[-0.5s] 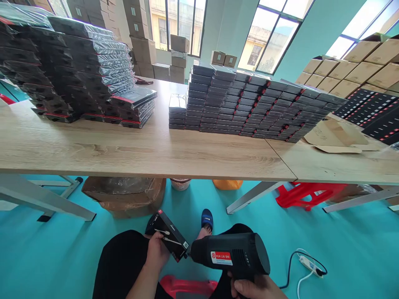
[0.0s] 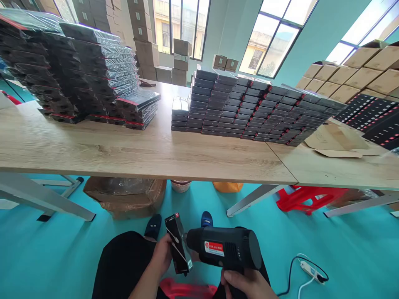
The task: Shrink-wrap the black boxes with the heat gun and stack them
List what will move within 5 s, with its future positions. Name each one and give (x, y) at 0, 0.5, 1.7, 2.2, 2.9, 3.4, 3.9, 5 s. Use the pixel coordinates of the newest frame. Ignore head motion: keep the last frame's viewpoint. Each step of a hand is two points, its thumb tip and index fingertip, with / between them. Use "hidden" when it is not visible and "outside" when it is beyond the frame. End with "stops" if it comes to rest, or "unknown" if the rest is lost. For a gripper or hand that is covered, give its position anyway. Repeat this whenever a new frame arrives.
black heat gun: (226, 248) (221, 217) hidden (240, 241) (236, 232) (212, 241) (221, 215) (234, 237)
black cable box in shrink film: (178, 243) (181, 250) (172, 241) (174, 245) (178, 252) (179, 252) (181, 247) (171, 235)
left hand: (176, 238)/(174, 239) (179, 238)/(178, 238) (164, 226)/(168, 229) (171, 226)/(183, 223) (175, 232)/(180, 227) (179, 231)/(181, 226) (178, 228)/(185, 227) (163, 229)/(166, 222)
right hand: (225, 266)/(219, 269) (218, 232)/(216, 238) unknown

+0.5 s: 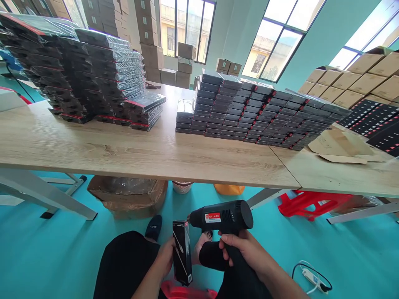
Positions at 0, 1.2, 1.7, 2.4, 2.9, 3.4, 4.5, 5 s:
black heat gun: (224, 219) hidden (243, 245) (239, 236) (215, 243) (224, 218) (236, 240) (234, 246)
black cable box in shrink film: (182, 252) (173, 242) (175, 247) (179, 254) (180, 253) (182, 248) (173, 236) (170, 234)
left hand: (181, 240)/(179, 240) (166, 227)/(170, 230) (173, 227)/(185, 224) (177, 233)/(181, 228) (181, 233)/(183, 227) (179, 229)/(187, 229) (165, 230)/(167, 223) (166, 232)/(167, 225)

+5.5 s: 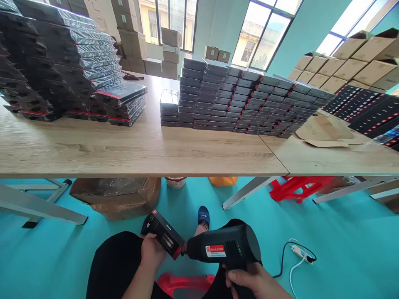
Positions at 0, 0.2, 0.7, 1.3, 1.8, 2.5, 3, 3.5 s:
black heat gun: (224, 248) (224, 250) (228, 253) (221, 241) (228, 225) (227, 220) (224, 227) (217, 220)
black cable box in shrink film: (166, 234) (166, 235) (168, 235) (173, 247) (178, 230) (179, 228) (178, 229) (176, 245)
left hand: (159, 233)/(161, 222) (158, 234)/(159, 227) (160, 234)/(158, 231) (168, 237)/(169, 234) (174, 237)/(173, 229) (173, 236)/(173, 226) (173, 236)/(172, 226) (169, 232)/(169, 232)
right hand: (228, 268)/(225, 270) (224, 273)/(222, 279) (229, 274)/(224, 278) (221, 259)/(214, 258) (227, 239)/(222, 240) (224, 234)/(222, 238) (219, 243)/(218, 244) (216, 238)/(215, 243)

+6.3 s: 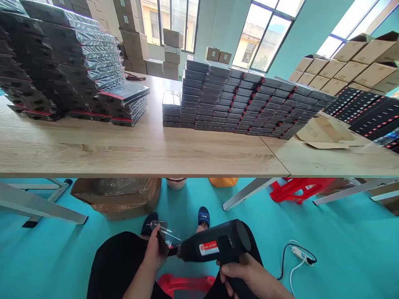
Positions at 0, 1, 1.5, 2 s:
black heat gun: (217, 244) (210, 241) (210, 244) (213, 222)
black cable box in shrink film: (166, 238) (174, 244) (171, 246) (168, 248)
left hand: (165, 225)/(169, 226) (174, 237)/(172, 236) unknown
right hand: (223, 270)/(221, 273) (214, 265)/(213, 266) (215, 273)/(214, 271) (212, 244)/(212, 248)

